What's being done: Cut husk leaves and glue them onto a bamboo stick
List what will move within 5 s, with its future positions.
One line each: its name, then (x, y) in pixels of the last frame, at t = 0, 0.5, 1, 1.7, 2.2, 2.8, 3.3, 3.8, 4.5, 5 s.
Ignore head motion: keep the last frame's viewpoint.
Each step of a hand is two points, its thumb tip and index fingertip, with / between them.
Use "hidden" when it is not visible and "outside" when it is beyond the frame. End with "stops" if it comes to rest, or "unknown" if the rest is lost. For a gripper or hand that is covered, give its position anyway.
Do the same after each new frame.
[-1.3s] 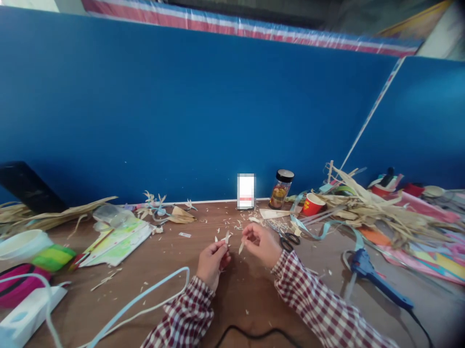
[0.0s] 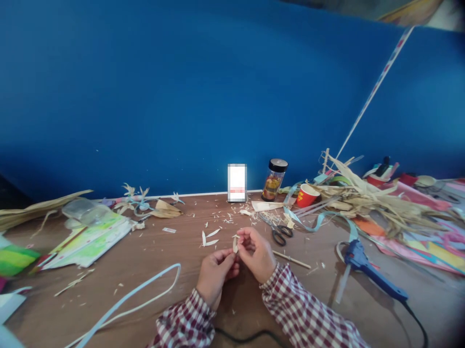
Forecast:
small cut husk leaf: (235, 246) (232, 244) (236, 244) (232, 244) (233, 244) (233, 245) (233, 245) (232, 244) (233, 245) (213, 241)
left hand: (240, 252)/(238, 251) (238, 251)/(237, 251) (237, 250)/(238, 255) (237, 251)/(237, 253) (238, 250)/(238, 255) (237, 251)/(236, 255) (235, 250)/(234, 255) (235, 251)/(233, 254) (235, 250)/(233, 254) (218, 248)/(215, 248)
right hand: (240, 245)/(237, 234) (235, 244)/(235, 246) (236, 244)/(239, 249) (236, 243)/(237, 251) (236, 245)/(239, 253) (234, 246)/(237, 254) (234, 246)/(236, 253) (233, 247)/(237, 255) (234, 248)/(236, 255) (248, 232)/(246, 236)

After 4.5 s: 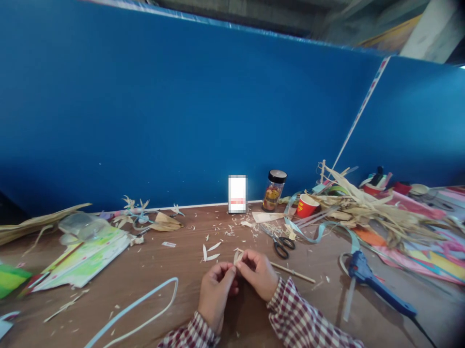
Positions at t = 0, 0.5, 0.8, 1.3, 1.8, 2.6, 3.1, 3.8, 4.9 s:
blue hot glue gun: (362, 271) (362, 271) (362, 271) (362, 271) (366, 272) (387, 259) (380, 261) (369, 263) (340, 244)
metal ring: (351, 265) (351, 265) (351, 265) (351, 265) (351, 265) (358, 248) (346, 263) (329, 286) (351, 286)
small cut husk leaf: (235, 259) (215, 256) (216, 257) (219, 257) (221, 259) (223, 258) (224, 260) (224, 260) (221, 257)
small cut husk leaf: (239, 255) (243, 252) (235, 243) (237, 246) stops
left hand: (238, 265)/(236, 269) (221, 263)/(218, 263) (219, 264)/(217, 265) (224, 266)/(220, 266) (226, 269)/(221, 267) (226, 270)/(222, 269) (228, 271)/(223, 269) (229, 270)/(224, 269) (225, 265)/(222, 267)
right hand: (237, 262)/(240, 270) (250, 246)/(249, 249) (239, 244)/(237, 249) (290, 270)/(285, 264) (382, 291)/(380, 282) (411, 285)/(407, 272) unknown

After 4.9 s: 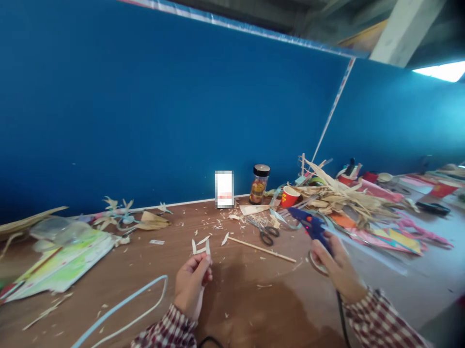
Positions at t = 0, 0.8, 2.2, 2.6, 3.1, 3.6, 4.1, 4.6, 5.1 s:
blue hot glue gun: (314, 227) (235, 227) (236, 232) (238, 232) (236, 232) (236, 231) (236, 231) (220, 243) (215, 247)
small cut husk leaf: (208, 248) (203, 244) (219, 258) (222, 257) (219, 257) (220, 257) (198, 242) (188, 239) (191, 240)
left hand: (212, 256)/(210, 258) (206, 250)/(206, 257) (222, 258)/(219, 265) (220, 257)/(218, 266) (220, 258)/(218, 265) (220, 258)/(218, 267) (200, 248)/(200, 252) (190, 244)/(190, 248) (192, 245)/(194, 248)
right hand: (313, 242)/(311, 237) (230, 241)/(233, 239) (221, 250)/(225, 252) (222, 249)/(226, 250) (223, 250)/(227, 249) (222, 249)/(227, 250) (228, 242)/(227, 240) (224, 256)/(218, 255) (222, 258)/(213, 261)

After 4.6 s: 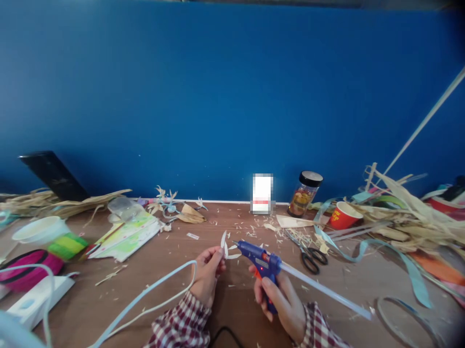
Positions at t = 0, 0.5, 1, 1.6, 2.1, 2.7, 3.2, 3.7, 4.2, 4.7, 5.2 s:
right hand: (263, 275)/(254, 269) (261, 277)/(248, 275) (261, 275)/(250, 275) (267, 276)/(257, 288) (263, 275)/(254, 284) (262, 275)/(254, 282) (262, 274)/(253, 279) stops

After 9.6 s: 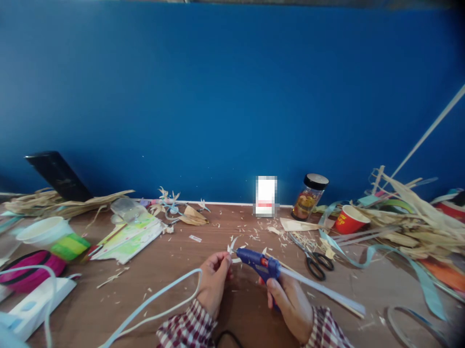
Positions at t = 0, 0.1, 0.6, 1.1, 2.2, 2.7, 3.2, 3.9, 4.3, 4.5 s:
blue hot glue gun: (262, 265) (262, 265) (261, 266) (262, 266) (267, 266) (277, 259) (342, 288) (442, 332) (436, 322) (429, 316)
left hand: (232, 254)/(232, 257) (233, 254)/(232, 257) (232, 254)/(231, 257) (231, 254)/(231, 257) (233, 254)/(232, 258) (235, 255)/(235, 261) (236, 257)/(234, 258) (242, 265)/(235, 259) (241, 263)/(235, 259) (239, 259)/(235, 260)
right hand: (270, 277)/(260, 286) (269, 278)/(261, 287) (269, 277)/(261, 287) (269, 278)/(264, 296) (274, 279)/(261, 282) (285, 274)/(267, 270) unknown

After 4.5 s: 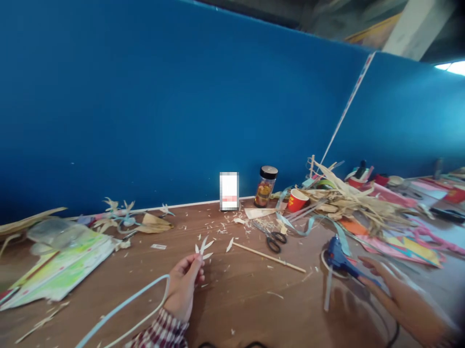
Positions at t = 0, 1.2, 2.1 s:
small cut husk leaf: (198, 250) (201, 249) (215, 253)
small cut husk leaf: (230, 245) (229, 239) (226, 255)
left hand: (204, 256)/(202, 257) (203, 255)/(204, 258) (215, 262)/(213, 265)
right hand: (358, 278)/(356, 260) (233, 236)/(234, 235) (228, 250)/(230, 247)

